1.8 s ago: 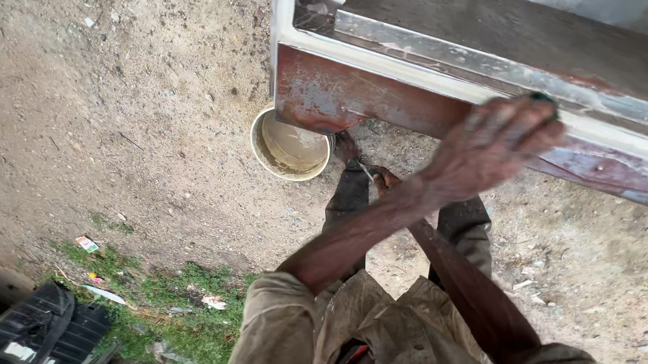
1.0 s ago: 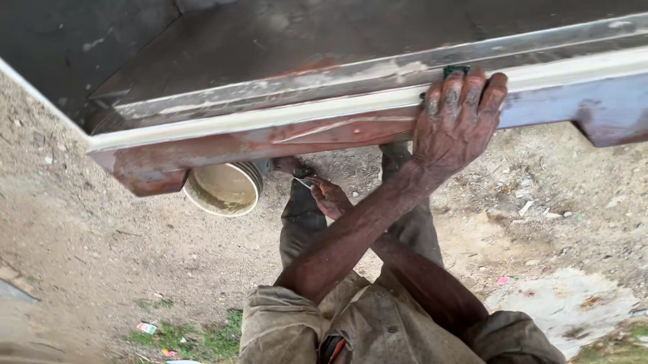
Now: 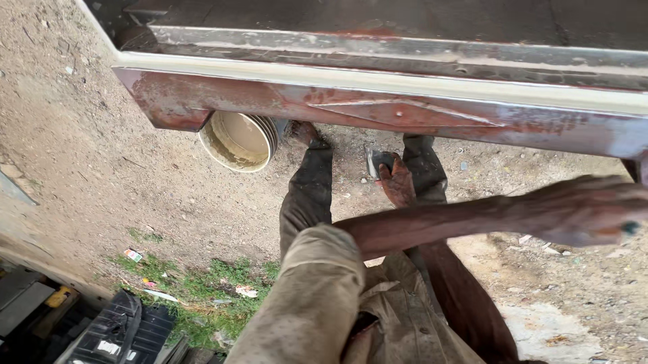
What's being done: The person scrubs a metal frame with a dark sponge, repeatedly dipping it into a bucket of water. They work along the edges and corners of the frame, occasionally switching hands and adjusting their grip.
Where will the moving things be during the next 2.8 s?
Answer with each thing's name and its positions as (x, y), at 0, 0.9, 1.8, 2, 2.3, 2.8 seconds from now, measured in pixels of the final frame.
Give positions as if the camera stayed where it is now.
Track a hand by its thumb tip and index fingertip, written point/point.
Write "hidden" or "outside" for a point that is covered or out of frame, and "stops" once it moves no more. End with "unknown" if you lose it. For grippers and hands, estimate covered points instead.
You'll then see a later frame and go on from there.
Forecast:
dark green sponge: hidden (281, 192) (169, 77) (172, 75) (169, 70) (164, 61)
dark sandpaper sheet: (381, 163) (268, 125) (256, 45) (239, 58) (215, 50) (223, 53)
right hand: (378, 158)/(384, 145) (260, 127)/(264, 115) (278, 107)/(253, 72) (243, 93)/(220, 47) (214, 81)/(205, 39) (243, 65)/(200, 46)

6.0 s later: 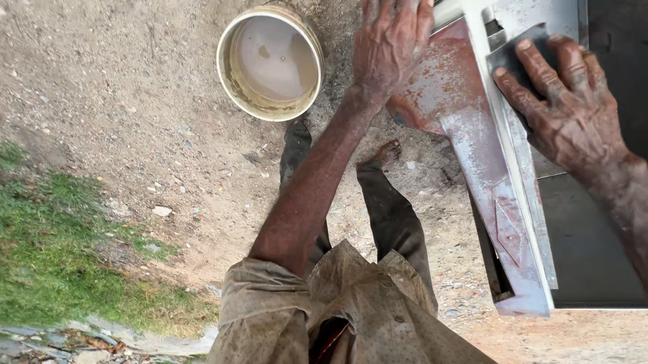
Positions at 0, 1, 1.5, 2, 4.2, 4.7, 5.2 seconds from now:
dark green sponge: hidden (394, 9) (369, 3) outside (463, 224) (461, 228) (445, 211)
dark sandpaper sheet: (525, 63) (442, 55) (421, 40) (421, 37) hidden (487, 261) (496, 270)
right hand: (521, 107)/(501, 65) (410, 110)/(436, 70) (381, 100)/(410, 66) (370, 91)/(412, 57) (488, 280)/(515, 281) (461, 264)/(489, 261) (483, 274)/(518, 274)

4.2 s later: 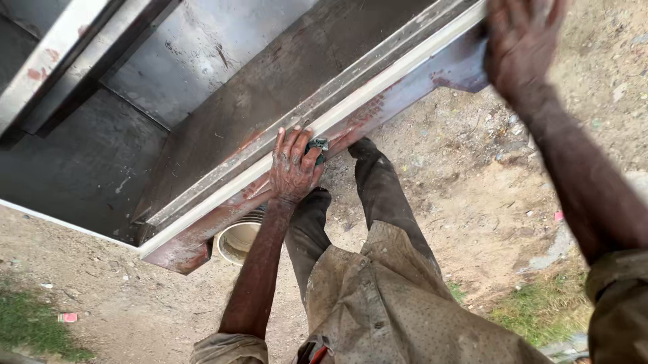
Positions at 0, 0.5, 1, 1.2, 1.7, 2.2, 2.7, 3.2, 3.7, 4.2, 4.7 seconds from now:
dark green sponge: (318, 150) (320, 153) (317, 152) (320, 152) (324, 155) (327, 156) (329, 152) (326, 145) (322, 145) (302, 159) (312, 234)
dark sandpaper sheet: hidden (427, 50) (419, 61) (445, 50) (514, 21) (550, 5) (440, 67) (365, 104) (382, 83) (419, 48) (315, 115)
left hand: (319, 162)/(317, 149) (317, 163)/(320, 154) (316, 166)/(318, 152) (317, 165)/(318, 151) (320, 164)/(323, 154) (326, 164)/(326, 155) (328, 160)/(328, 155) (327, 156)/(326, 146) (326, 154)/(320, 142) (311, 162)/(299, 156) (315, 231)/(306, 226)
right hand: (466, 43)/(459, 9) (430, 86)/(416, 60) (437, 68)/(422, 34) (547, 19)/outside (465, 42)/outside (482, 27)/outside (451, 68)/(452, 46) (393, 120)/(366, 97) (419, 111)/(395, 99) (422, 87)/(400, 65) (357, 137)/(318, 118)

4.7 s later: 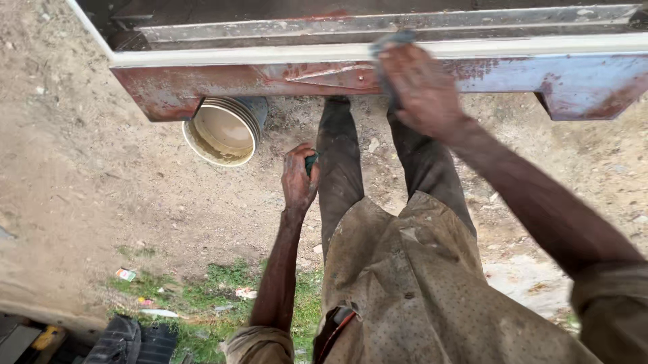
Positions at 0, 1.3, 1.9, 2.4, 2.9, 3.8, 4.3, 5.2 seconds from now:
dark green sponge: (310, 163) (263, 171) (311, 168) (345, 167) (343, 170) (237, 157) (245, 126) (155, 60)
dark sandpaper sheet: (391, 51) (166, 76) (522, 55) (452, 49) (347, 87) (235, 128) (248, 121) (276, 133)
left hand: (313, 162)/(310, 152) (265, 171)/(257, 164) (318, 166)/(312, 158) (350, 165)/(345, 156) (346, 171)/(340, 160) (235, 151)/(235, 149) (246, 118)/(243, 116) (182, 73)/(153, 62)
right hand: (408, 100)/(395, 54) (188, 81)/(162, 45) (514, 96)/(523, 54) (455, 97)/(461, 50) unknown

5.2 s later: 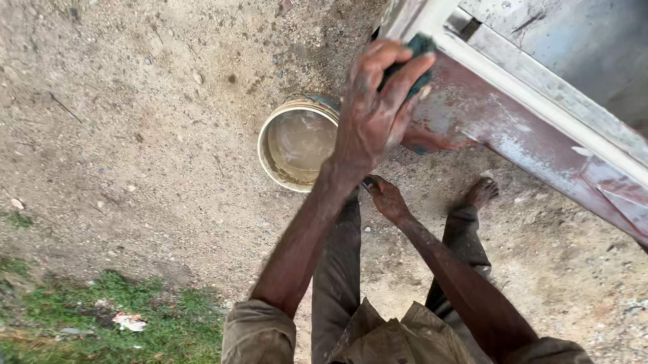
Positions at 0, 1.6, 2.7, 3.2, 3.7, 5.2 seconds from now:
dark green sponge: (413, 67) hidden hidden hidden hidden (312, 164)
dark sandpaper sheet: (368, 183) (490, 240) (501, 256) (501, 256) hidden (325, 160)
left hand: (424, 98)/(419, 70) outside outside unknown
right hand: (364, 179)/(365, 174) (496, 236)/(494, 223) (506, 255)/(504, 246) (509, 256)/(505, 249) (495, 264)/(495, 253) (325, 153)/(328, 143)

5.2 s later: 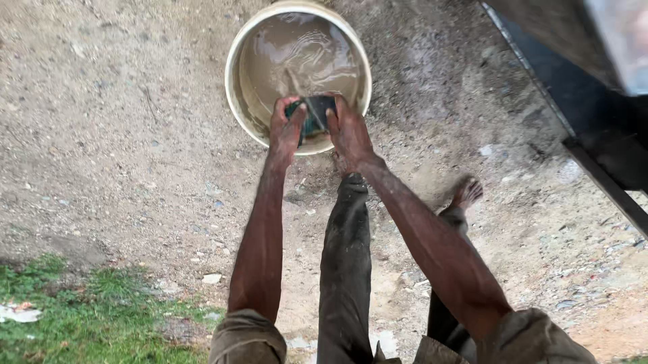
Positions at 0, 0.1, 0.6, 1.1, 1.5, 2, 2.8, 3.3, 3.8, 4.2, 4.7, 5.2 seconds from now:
dark green sponge: (297, 116) (301, 135) (474, 260) outside (615, 235) outside outside outside outside outside stops
dark sandpaper sheet: (321, 110) (338, 130) (440, 246) (475, 281) (475, 284) (593, 285) outside outside outside outside outside outside
left hand: (304, 104)/(298, 97) (306, 115)/(301, 109) (485, 263)/(483, 246) outside (590, 248)/(598, 252) outside outside outside outside outside outside outside
right hand: (324, 100)/(327, 86) (340, 124)/(345, 109) (438, 236)/(441, 229) (482, 281)/(478, 274) (481, 286)/(477, 279) (592, 290)/(597, 276) outside outside outside outside outside outside

